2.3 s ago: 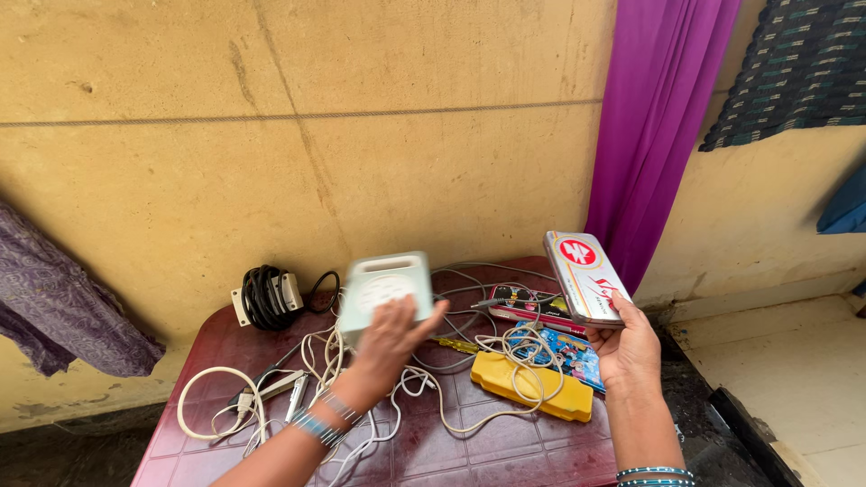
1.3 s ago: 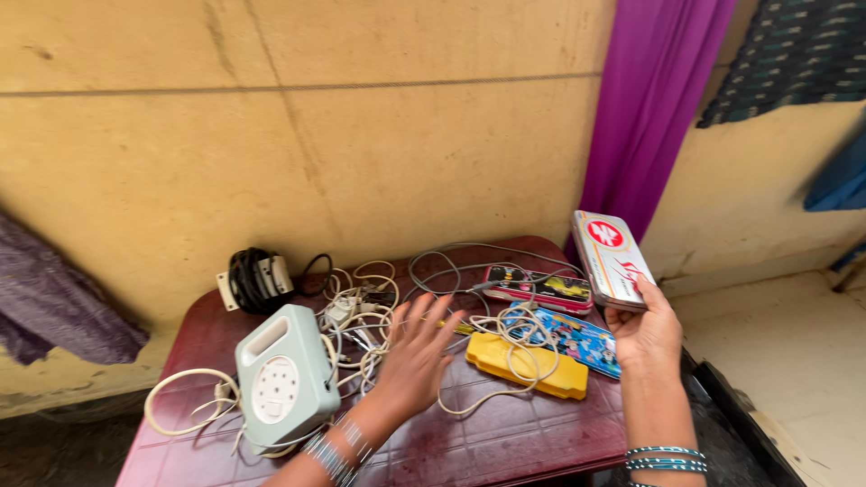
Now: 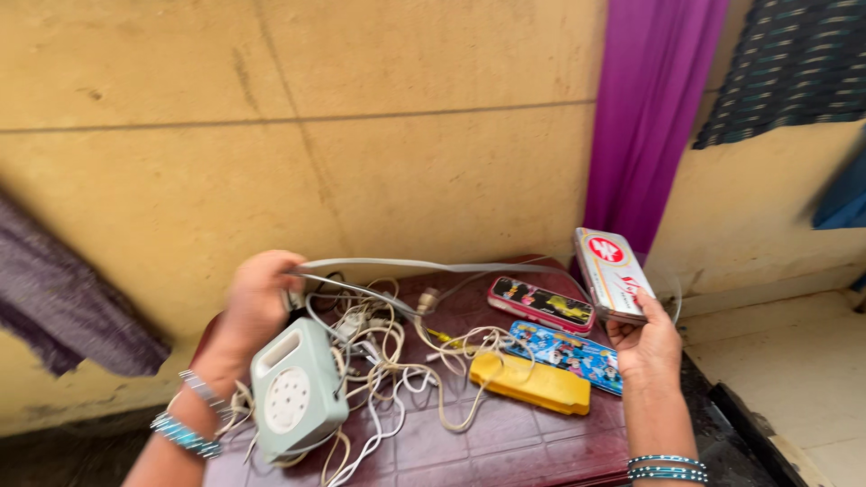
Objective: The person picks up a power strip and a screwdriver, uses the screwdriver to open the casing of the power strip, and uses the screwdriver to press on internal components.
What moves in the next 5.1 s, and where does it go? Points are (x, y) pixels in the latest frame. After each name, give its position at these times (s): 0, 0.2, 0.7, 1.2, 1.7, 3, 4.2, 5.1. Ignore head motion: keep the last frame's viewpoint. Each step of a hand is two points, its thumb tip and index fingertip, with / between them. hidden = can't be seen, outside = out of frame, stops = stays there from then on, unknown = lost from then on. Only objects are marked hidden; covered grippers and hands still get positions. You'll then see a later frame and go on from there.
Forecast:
silver tin with red logo: (613, 275) (604, 276) (594, 275) (601, 270) (606, 271) (619, 271) (560, 293) (519, 289)
red and black pencil case: (541, 304) (541, 304) (541, 304) (541, 304) (541, 304) (541, 304) (541, 304) (499, 298)
gray cable: (372, 273) (244, 284) (288, 342) stops
thin cream cable: (474, 363) (474, 363) (474, 363) (477, 343) (462, 335) (299, 360) stops
left hand: (283, 277)/(301, 266) (164, 307)/(168, 296) (154, 398)/(147, 375) (485, 381)/(526, 340) (445, 335)/(458, 324) (581, 372)/(588, 338) (481, 447)/(471, 397) (475, 427)/(467, 381)
right hand: (643, 293)/(638, 291) (638, 291)/(631, 289) (633, 290)/(627, 289) (640, 288)/(634, 287) (638, 288)/(631, 288) (658, 293)/(649, 289) (583, 301)/(598, 297) (481, 312)/(518, 269)

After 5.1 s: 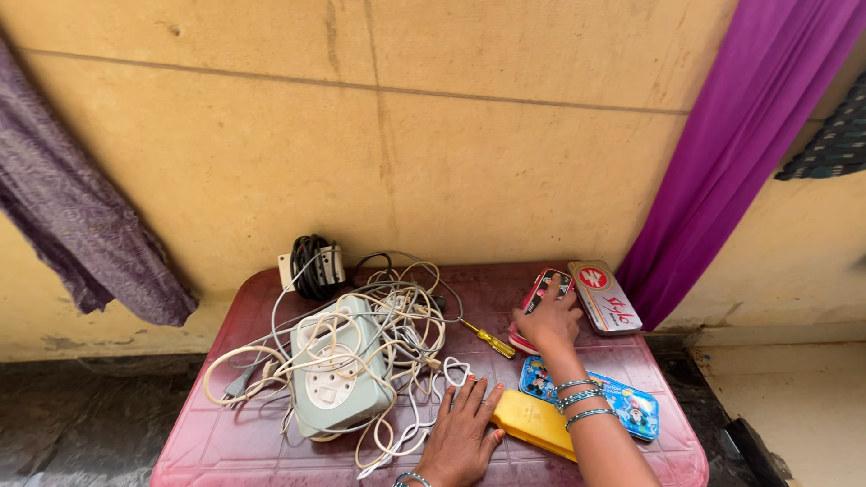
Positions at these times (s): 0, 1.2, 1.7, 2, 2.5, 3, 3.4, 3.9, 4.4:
red and black pencil case: (541, 303) (601, 286) (599, 276) stops
blue cartoon pencil case: (602, 399) (602, 399) (602, 399) (602, 399) (573, 394) (625, 370) (631, 382) stops
yellow pencil case: (541, 425) (541, 425) (541, 425) (541, 425) (541, 425) (541, 425) (541, 425) (551, 395) (553, 378)
left hand: (503, 434)/(499, 385) (498, 433)/(495, 384) (496, 433)/(494, 385) (496, 431)/(494, 385) (498, 427)/(497, 382) (495, 425)/(494, 379) (493, 424)/(489, 378) (493, 424)/(484, 372) (492, 422)/(487, 387)
right hand: (515, 314)/(560, 275) (599, 341)/(645, 285) (589, 318)/(653, 272) (611, 339)/(634, 310) (612, 427)/(601, 366) (638, 410)/(662, 361) (596, 402)/(622, 363) (574, 387)/(571, 386) (554, 406)/(571, 345)

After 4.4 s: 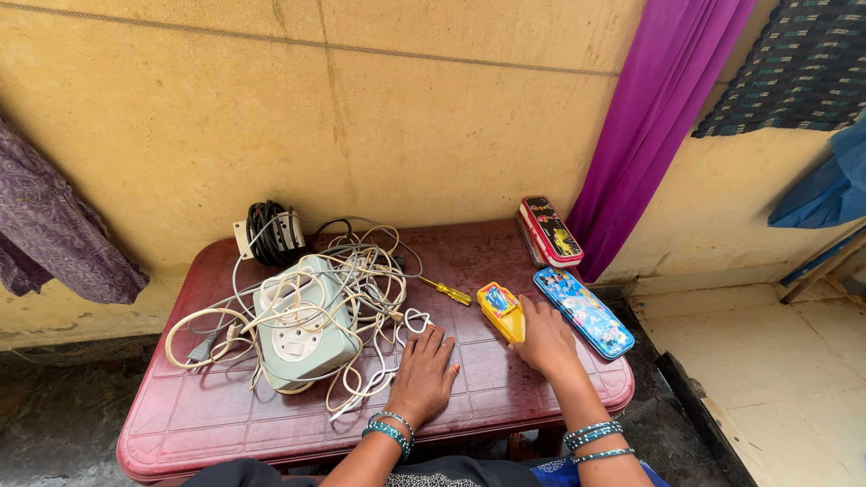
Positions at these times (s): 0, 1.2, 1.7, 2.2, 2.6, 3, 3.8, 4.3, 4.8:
yellow pencil case: (509, 319) (592, 307) (594, 322) stops
yellow screwdriver: (448, 291) (448, 291) (448, 291) (448, 291) (456, 290) (431, 304) (283, 279) (531, 251) (472, 225)
thin cream cable: (296, 298) (296, 298) (296, 298) (296, 298) (296, 298) (296, 298) (310, 291) (511, 270) (477, 268)
left hand: (456, 366)/(450, 337) (457, 367)/(451, 340) (456, 369)/(451, 341) (455, 399)/(462, 364) (227, 321)/(202, 289) (193, 302)/(167, 283) (208, 307)/(189, 287) (211, 308)/(196, 289) (217, 305)/(203, 288)
right hand: (511, 349)/(525, 294) (576, 336)/(616, 300) (565, 322)/(613, 273) (445, 316)/(439, 290) (469, 304)/(470, 295) (422, 294)/(424, 293) (314, 299)/(313, 280) (510, 235)/(516, 237) (463, 250)/(479, 234)

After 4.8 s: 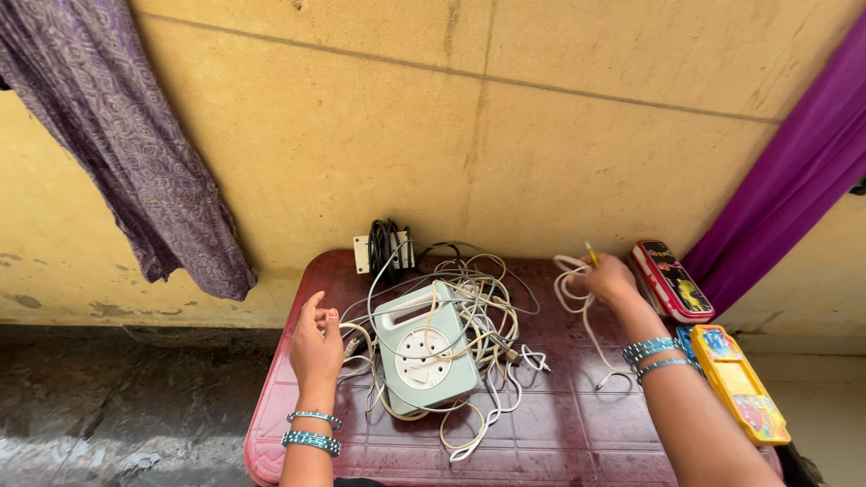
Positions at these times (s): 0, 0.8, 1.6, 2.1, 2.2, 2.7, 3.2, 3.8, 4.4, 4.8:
pale green power strip: (425, 349) (425, 349) (425, 349) (424, 348) (425, 347) (492, 305) (666, 262) (682, 252) (598, 257) (620, 264)
yellow screwdriver: (593, 257) (425, 330) (466, 348) (488, 358) (493, 364) (567, 362) (671, 358) (704, 361) (716, 349) (713, 353)
gray cable: (433, 291) (458, 308) (532, 322) (532, 322) (532, 322) (532, 322) (532, 322) (532, 322) (532, 322) (502, 239)
thin cream cable: (582, 300) (569, 315) stops
left hand: (334, 313)/(321, 295) (333, 312)/(323, 299) (329, 312)/(324, 306) (328, 310)/(324, 306) (329, 310)/(323, 304) (335, 307)/(326, 296) (348, 322)/(334, 304) (535, 277)/(536, 256) (548, 267)/(524, 234) (512, 271)/(506, 266)
right hand: (569, 281)/(586, 264) (417, 332)/(444, 337) (622, 293)/(623, 293) (461, 360)/(491, 352) (461, 361)/(483, 361) (554, 312)/(549, 321) (698, 312)/(647, 294) (698, 309)/(672, 305) (613, 316)/(627, 268) (661, 308)/(637, 280)

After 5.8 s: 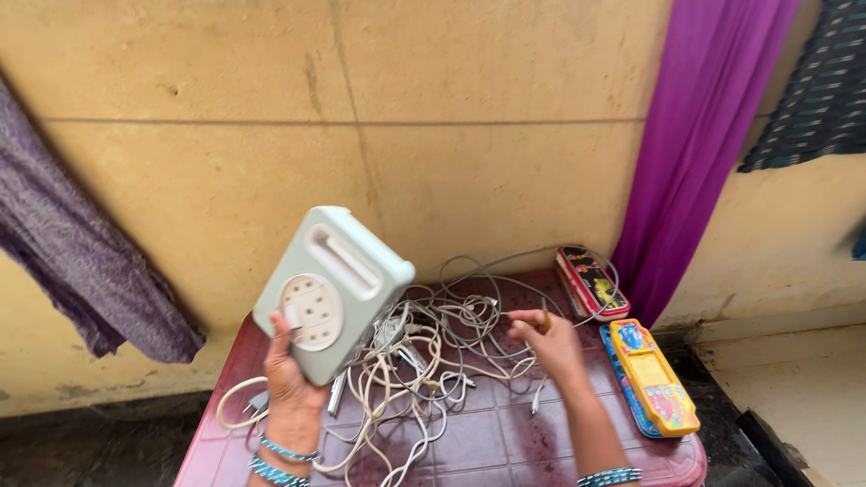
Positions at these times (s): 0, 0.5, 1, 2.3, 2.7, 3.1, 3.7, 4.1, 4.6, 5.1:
pale green power strip: (329, 294) (269, 323) (241, 326) (309, 309) (330, 299) (394, 325) (362, 319) (374, 321) (377, 328) (372, 319)
yellow screwdriver: (544, 321) (482, 366) hidden hidden (418, 369) (473, 358) (546, 343) (486, 323) (480, 344) (466, 382)
left hand: (275, 315)/(303, 294) (214, 360)/(246, 325) (183, 368)/(218, 329) (263, 352)/(290, 327) (282, 357)/(312, 326) (389, 365)/(386, 340) (364, 356)/(361, 338) (374, 367)/(366, 338) (372, 375)/(372, 347) (371, 375)/(350, 345)
right hand: (514, 321)/(510, 313) (459, 382)/(467, 374) (434, 316)/(426, 296) (384, 336)/(391, 314) (368, 343)/(375, 311) (445, 329)/(444, 298) (538, 326)/(530, 328) (484, 340)/(485, 309) (474, 346)/(475, 327) (436, 380)/(445, 363)

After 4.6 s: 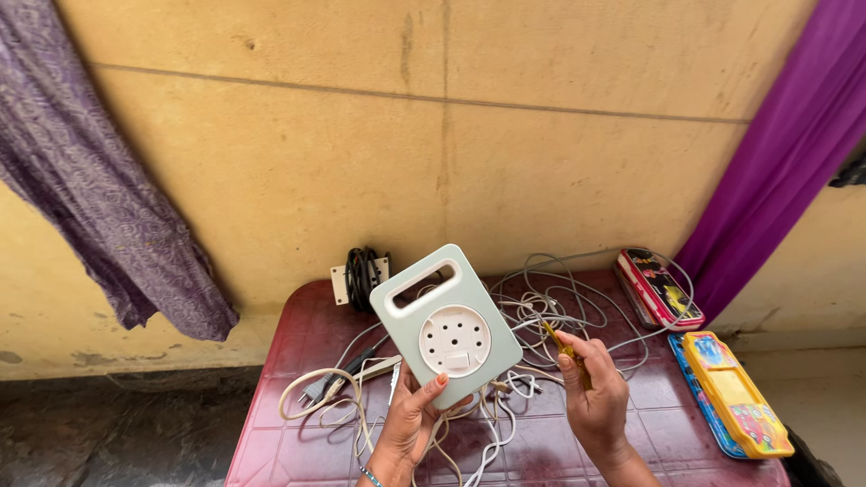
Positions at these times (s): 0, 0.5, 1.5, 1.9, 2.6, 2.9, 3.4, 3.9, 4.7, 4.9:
pale green power strip: (445, 326) (440, 316) (530, 330) (563, 325) (447, 315) (469, 339) (484, 360) (487, 361) (489, 353) (468, 344)
yellow screwdriver: (568, 354) (545, 393) (486, 421) (554, 428) (555, 351) (569, 340) (555, 334) (551, 336) (559, 349) (538, 334)
left hand: (444, 379)/(435, 345) (441, 378)/(413, 342) (475, 394)/(476, 362) (485, 398)/(505, 373) (446, 347)/(421, 314) (463, 369)/(437, 327) (464, 372)/(446, 345) (474, 379)/(451, 344) (496, 384)/(469, 350) (475, 368)/(448, 338)
right hand: (561, 356)/(563, 335) (514, 389)/(519, 370) (487, 402)/(515, 356) (515, 391)/(560, 364) (540, 364)/(553, 341) (563, 348)/(566, 320) (577, 352)/(570, 336) (573, 356)/(562, 340) (555, 344)/(548, 327) (555, 362)/(550, 337)

